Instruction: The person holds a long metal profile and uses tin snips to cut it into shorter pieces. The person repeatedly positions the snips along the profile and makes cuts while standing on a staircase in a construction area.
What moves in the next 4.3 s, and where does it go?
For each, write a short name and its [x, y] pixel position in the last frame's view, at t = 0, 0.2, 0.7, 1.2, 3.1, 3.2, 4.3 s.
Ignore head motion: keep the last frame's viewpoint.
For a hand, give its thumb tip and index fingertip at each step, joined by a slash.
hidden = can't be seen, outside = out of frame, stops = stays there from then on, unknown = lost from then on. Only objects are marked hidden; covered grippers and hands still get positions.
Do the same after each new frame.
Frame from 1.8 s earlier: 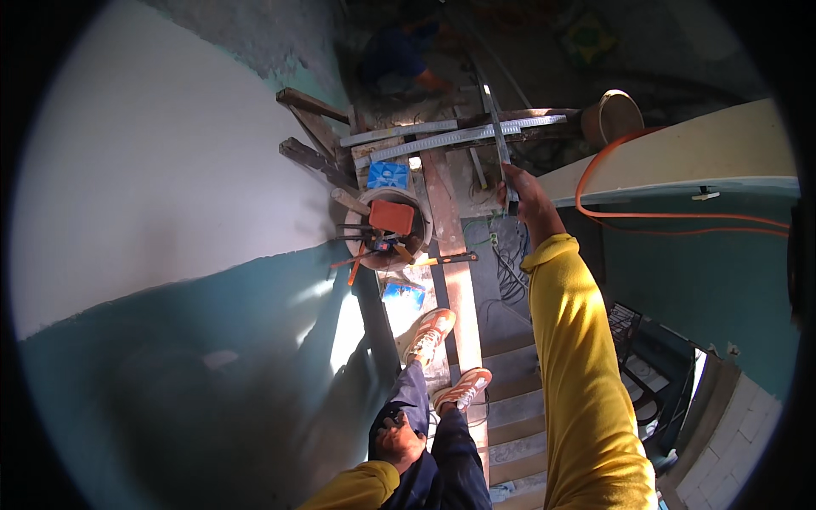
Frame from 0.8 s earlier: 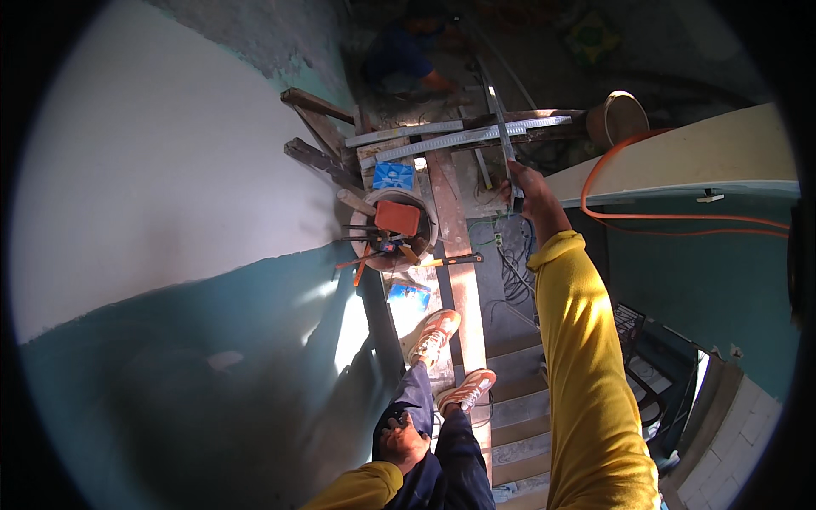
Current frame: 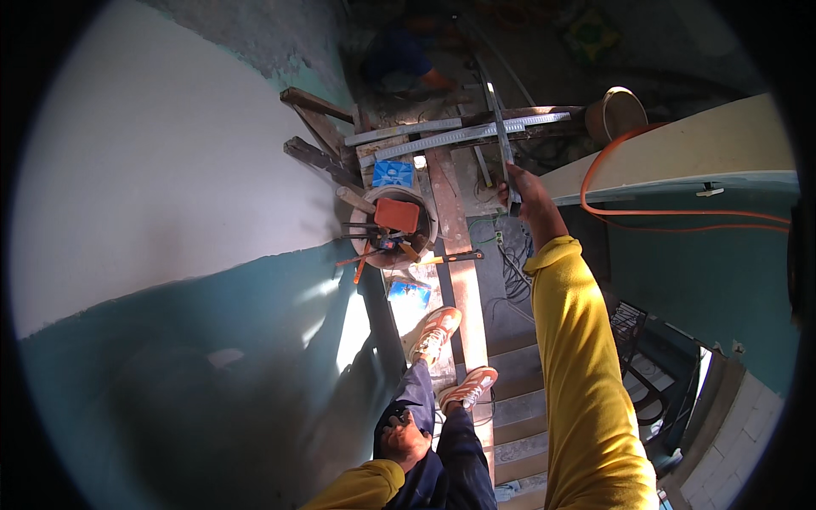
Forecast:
long silver metal profile: [501, 131] [499, 131] [498, 130] [499, 128] [539, 302] [530, 329] [513, 211]
right hand: [507, 161]/[504, 171] [506, 161]/[502, 172] [505, 157]/[503, 168] [510, 147]/[505, 157] [509, 475]/[514, 479] [501, 502]/[514, 497] [504, 240]/[508, 246]

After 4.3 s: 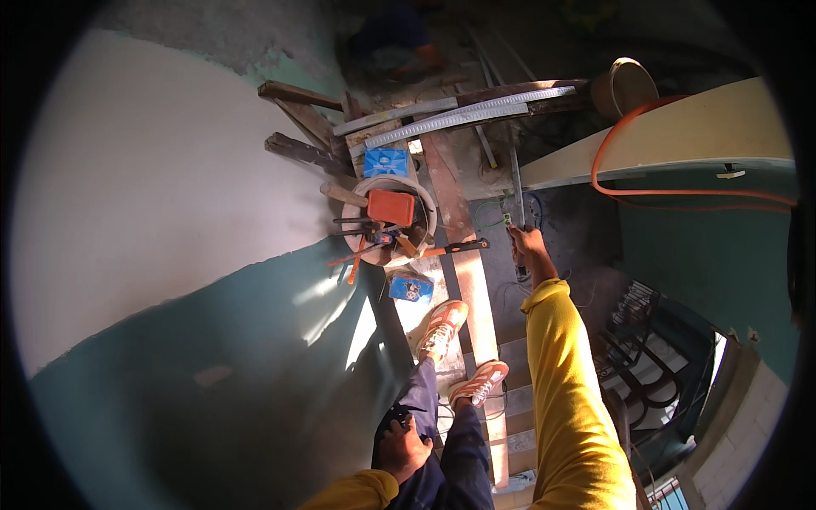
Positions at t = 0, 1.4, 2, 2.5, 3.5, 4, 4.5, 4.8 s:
long silver metal profile: [518, 194] [518, 241] [519, 345] [519, 406] [504, 396] stops
right hand: [509, 225]/[514, 231] [502, 307]/[523, 302] [499, 438]/[504, 434] [500, 477]/[487, 475] [480, 480]/[473, 472] [481, 477]/[472, 470] [476, 481]/[472, 470] [482, 477]/[472, 469]

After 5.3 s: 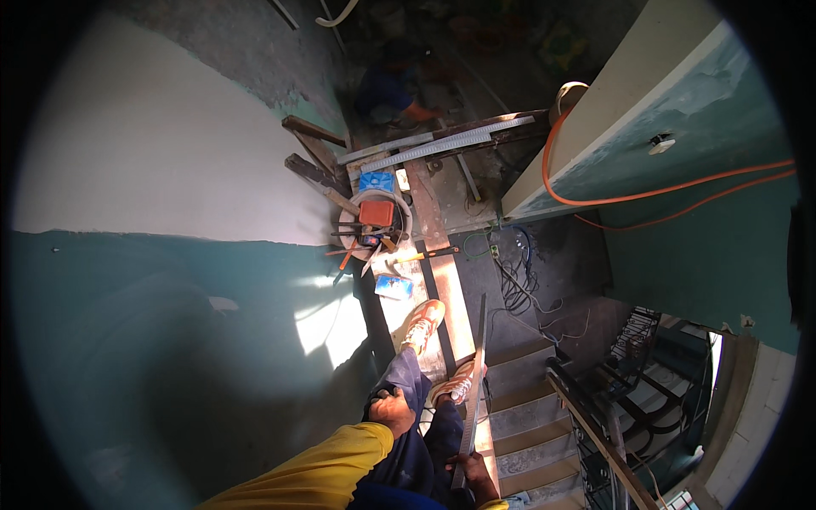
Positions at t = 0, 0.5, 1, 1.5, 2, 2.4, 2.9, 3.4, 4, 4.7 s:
long silver metal profile: [476, 380] [475, 378] [476, 380] [475, 380] [476, 382] [474, 378] [475, 378] [476, 377] [474, 375] [506, 336]
right hand: [458, 461]/[449, 459] [459, 458]/[449, 460] [460, 459]/[449, 460] [459, 458]/[448, 460] [457, 456]/[448, 460] [458, 456]/[450, 456] [455, 460]/[450, 457] [458, 457]/[449, 457] [457, 458]/[452, 456] [495, 462]/[504, 461]

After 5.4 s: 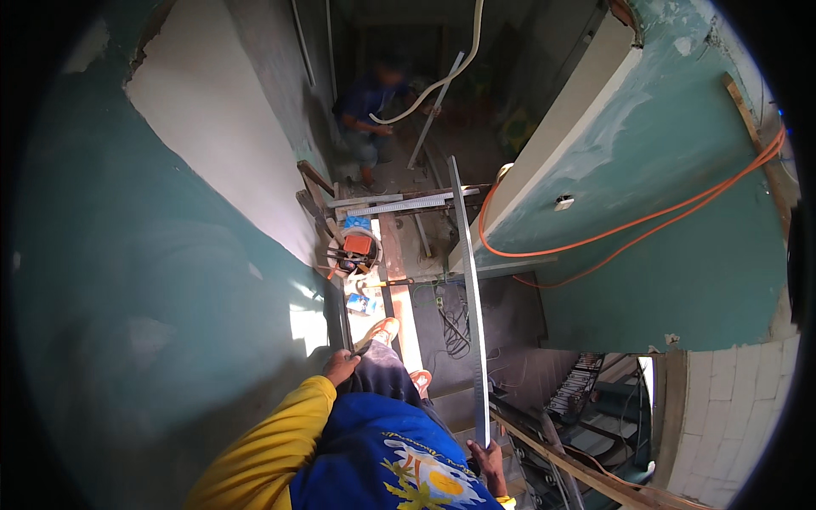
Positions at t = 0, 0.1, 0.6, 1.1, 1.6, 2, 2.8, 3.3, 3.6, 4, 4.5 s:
long silver metal profile: [474, 300] [474, 294] [476, 279] [475, 281] [478, 282] [496, 265] [499, 298] [468, 318] [456, 292] [446, 271] [440, 255]
left hand: [360, 357]/[349, 354] [352, 360]/[341, 357] [344, 370]/[334, 365] [350, 366]/[339, 359] [349, 367]/[337, 360] [348, 370]/[338, 363] [347, 370]/[338, 363] [342, 372]/[334, 365] [336, 377]/[327, 369] [331, 383]/[322, 377] [323, 387]/[314, 383]
right hand: [469, 443]/[477, 446] [469, 438]/[477, 441] [476, 435]/[482, 437] [482, 438]/[486, 437] [478, 437]/[481, 438] [482, 415]/[491, 419] [483, 452]/[490, 456] [474, 453]/[485, 451] [468, 387]/[473, 393] [456, 355]/[462, 360] [443, 332]/[449, 338]

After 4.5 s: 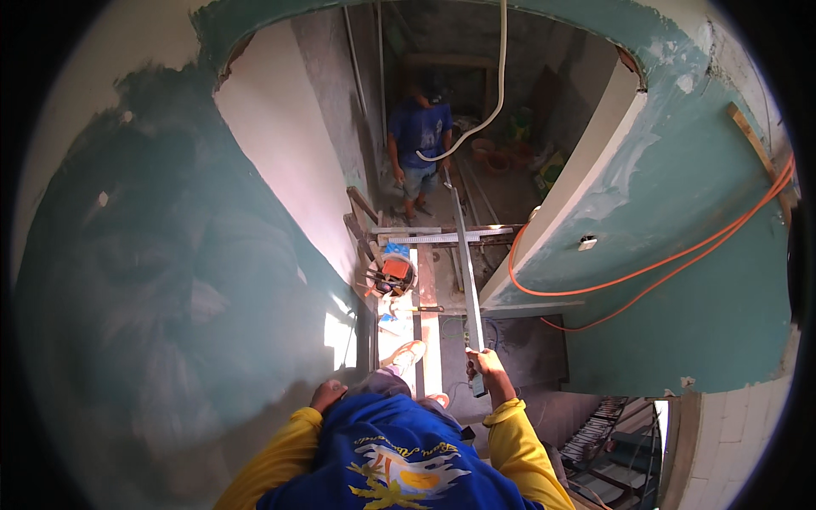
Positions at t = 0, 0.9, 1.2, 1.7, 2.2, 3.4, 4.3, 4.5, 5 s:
long silver metal profile: [469, 280] [471, 232] [464, 233] [457, 248] [463, 250] [486, 314] [495, 319] stops
right hand: [465, 350]/[469, 356] [465, 278]/[463, 289] [461, 284]/[462, 296] [451, 304]/[454, 318] [458, 302]/[461, 314] [476, 436]/[482, 444] [483, 406]/[489, 414] stops

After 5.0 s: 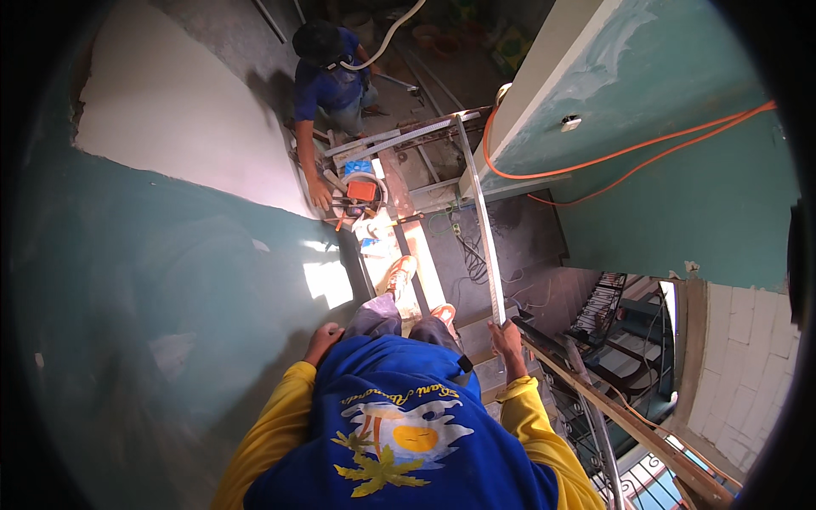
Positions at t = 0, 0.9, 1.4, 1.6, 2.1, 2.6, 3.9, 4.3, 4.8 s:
long silver metal profile: [486, 229] [484, 224] [481, 222] [476, 198] [452, 127] [439, 125] [484, 278] [459, 281] [475, 212]
left hand: [343, 329]/[337, 325] [349, 328]/[342, 322] [351, 330]/[343, 326] [349, 332]/[342, 328] [343, 346]/[338, 346] [335, 338]/[331, 337] [423, 305]/[419, 296] [460, 307]/[461, 314] [365, 294]/[366, 299]
right hand: [489, 323]/[497, 327] [490, 322]/[497, 330] [486, 319]/[494, 329] [483, 274]/[488, 283] [463, 152]/[468, 160] [446, 142]/[450, 148] [506, 357]/[498, 362] [477, 329]/[467, 334] [497, 321]/[497, 316]

